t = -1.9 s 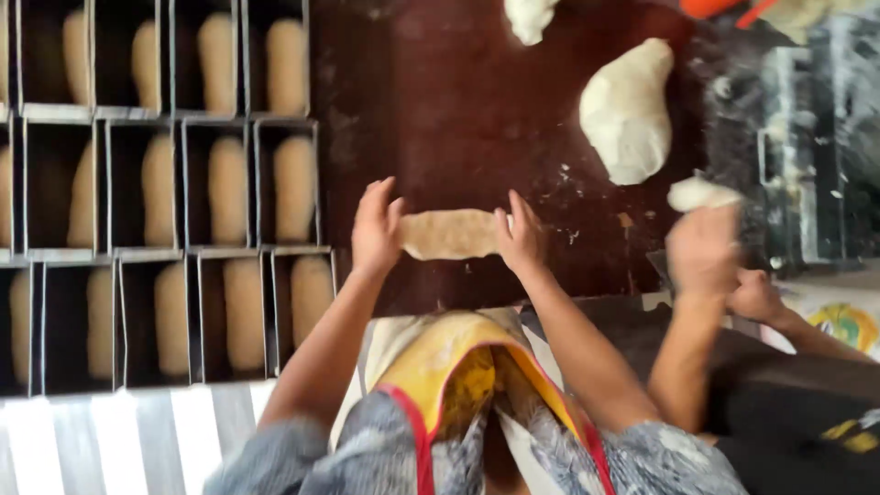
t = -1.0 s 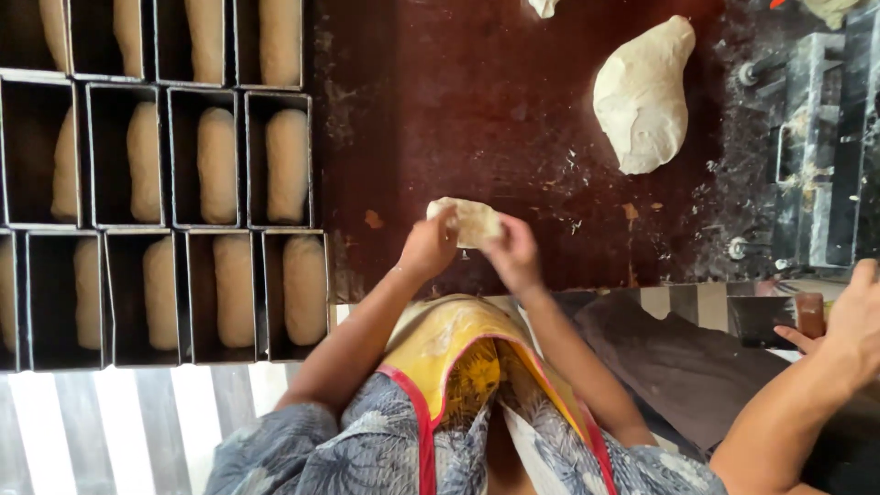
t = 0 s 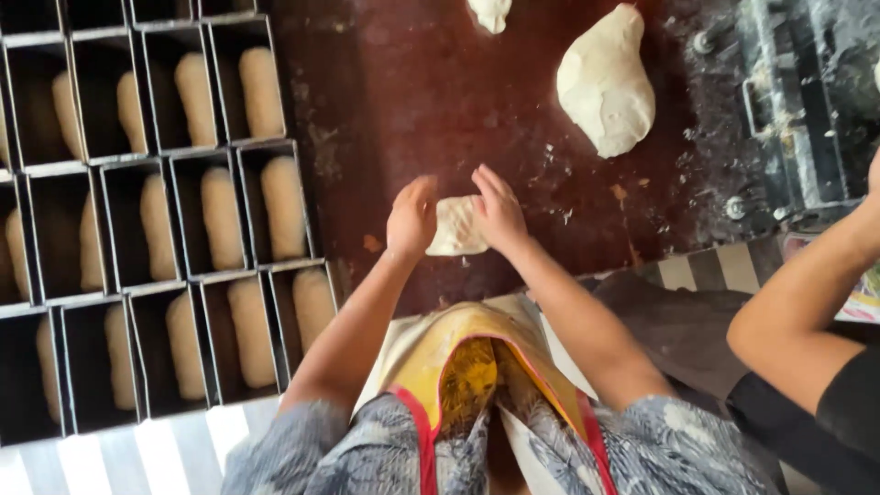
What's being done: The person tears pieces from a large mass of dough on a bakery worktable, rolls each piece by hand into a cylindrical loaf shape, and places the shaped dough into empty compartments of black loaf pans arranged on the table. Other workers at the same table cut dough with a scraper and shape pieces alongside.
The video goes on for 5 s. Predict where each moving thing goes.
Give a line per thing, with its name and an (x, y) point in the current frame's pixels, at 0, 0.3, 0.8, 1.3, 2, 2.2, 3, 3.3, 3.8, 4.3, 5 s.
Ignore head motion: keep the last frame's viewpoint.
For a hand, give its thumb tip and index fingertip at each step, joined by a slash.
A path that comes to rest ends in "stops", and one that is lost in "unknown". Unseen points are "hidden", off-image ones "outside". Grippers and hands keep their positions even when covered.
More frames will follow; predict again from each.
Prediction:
pale dough piece: (455, 227) (459, 235) (449, 222) (447, 216) (442, 235) (451, 245) (439, 213) (428, 164) (439, 193) (447, 195) (440, 238)
left hand: (439, 198)/(437, 179) (446, 243)/(450, 230) (453, 275)/(447, 229) (436, 232)/(434, 222) (452, 218)/(451, 198) (450, 241)/(447, 215) (440, 207)/(426, 177) (422, 134)/(395, 106) (429, 164)/(400, 136) (400, 200)/(384, 193) (437, 244)/(425, 218)
right hand: (471, 201)/(474, 173) (466, 235)/(464, 227) (449, 279)/(454, 226) (454, 243)/(452, 211) (459, 228)/(459, 213) (457, 239)/(456, 217) (447, 212)/(441, 185) (435, 129)/(437, 94) (444, 163)/(451, 127) (506, 181)/(511, 167) (453, 244)/(445, 219)

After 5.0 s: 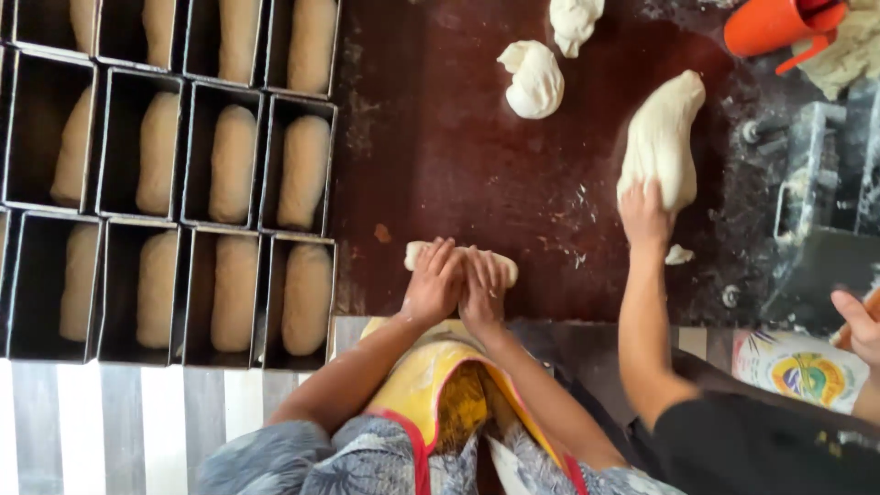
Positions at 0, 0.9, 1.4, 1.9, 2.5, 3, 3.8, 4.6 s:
pale dough piece: (461, 263) (462, 165) (467, 246) (384, 268) outside outside stops
pale dough piece: (533, 80) (533, 80) (533, 80) (533, 80) (533, 80) (540, 73) (479, 245) (482, 259)
left hand: (458, 271)/(455, 242) (454, 150)/(423, 109) (418, 246)/(418, 223) (423, 146)/(423, 118) outside (428, 214)/(431, 204) (429, 227)/(431, 215) (467, 262)/(457, 237)
right hand: (472, 274)/(473, 248) (487, 150)/(507, 117) (532, 237)/(540, 224) (498, 254)/(492, 244) (498, 259)/(493, 255) (517, 96)/(563, 61) (538, 252)/(533, 223) (494, 255)/(498, 243)

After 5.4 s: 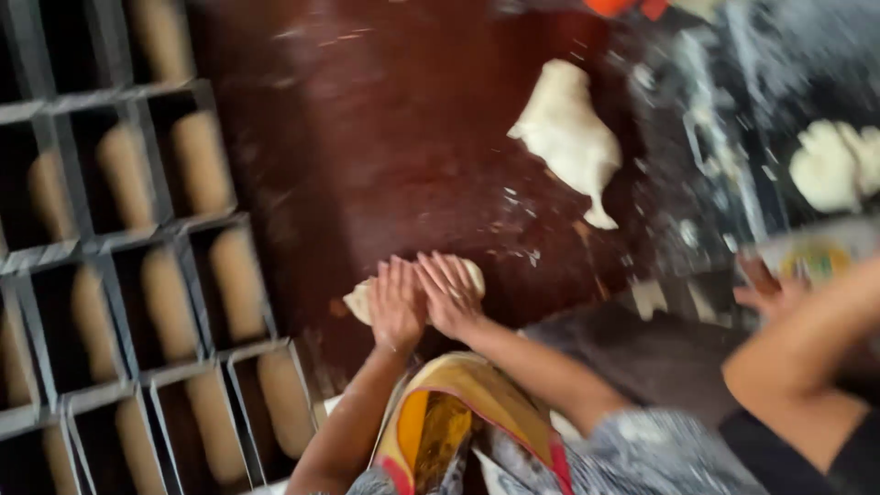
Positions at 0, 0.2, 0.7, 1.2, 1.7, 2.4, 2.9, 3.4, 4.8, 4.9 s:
pale dough piece: (415, 290) (424, 288) (436, 279) (413, 298) (431, 297) (435, 288) (424, 272) stops
left hand: (420, 291)/(409, 258) (424, 264)/(409, 234) (376, 268)/(362, 256) (334, 298)/(317, 284) (440, 286)/(430, 258) (399, 222)/(393, 204) (454, 242)/(440, 215) (450, 307)/(429, 265) (434, 321)/(424, 278) (435, 311)/(421, 269)
right hand: (427, 292)/(417, 262) (426, 267)/(429, 230) (476, 258)/(491, 235) (488, 282)/(484, 265) (464, 286)/(462, 276) (452, 287)/(449, 270) (392, 277)/(401, 220) (427, 320)/(433, 266) (427, 334)/(430, 282) (426, 327)/(430, 272)

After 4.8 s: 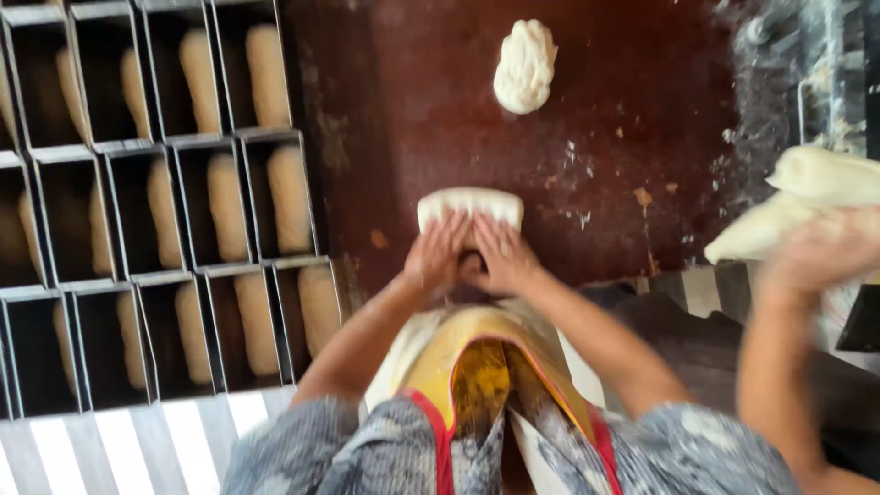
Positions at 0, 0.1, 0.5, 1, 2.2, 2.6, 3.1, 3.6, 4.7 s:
pale dough piece: (470, 216) (469, 211) (473, 232) (477, 226) (481, 251) (474, 236) (472, 192) (462, 146) (459, 247)
left hand: (473, 265)/(469, 217) (476, 255)/(467, 208) (467, 220)/(463, 195) (483, 273)/(478, 226) (471, 284)/(473, 270) (473, 236)/(472, 209) (473, 171)/(454, 145) (450, 114)/(421, 79) (460, 265)/(450, 231)
right hand: (464, 277)/(474, 223) (464, 269)/(475, 213) (481, 220)/(482, 199) (480, 278)/(484, 231) (489, 290)/(487, 273) (481, 240)/(482, 216) (480, 174)/(479, 147) (472, 111)/(492, 66) (482, 258)/(472, 232)

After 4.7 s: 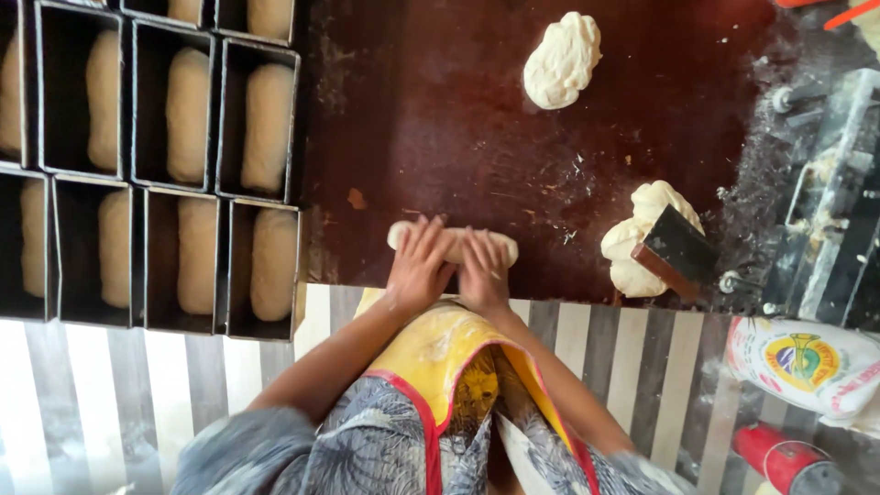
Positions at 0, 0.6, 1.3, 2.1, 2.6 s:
pale dough piece: (452, 245) (447, 239) (447, 216) (284, 326) outside
left hand: (448, 262)/(449, 228) (435, 247)/(431, 215) (400, 243)/(393, 212) (285, 259)/(270, 230) outside
right hand: (472, 261)/(471, 234) (468, 252)/(466, 223) (511, 236)/(515, 217) (478, 247)/(473, 231) (490, 257)/(491, 243)

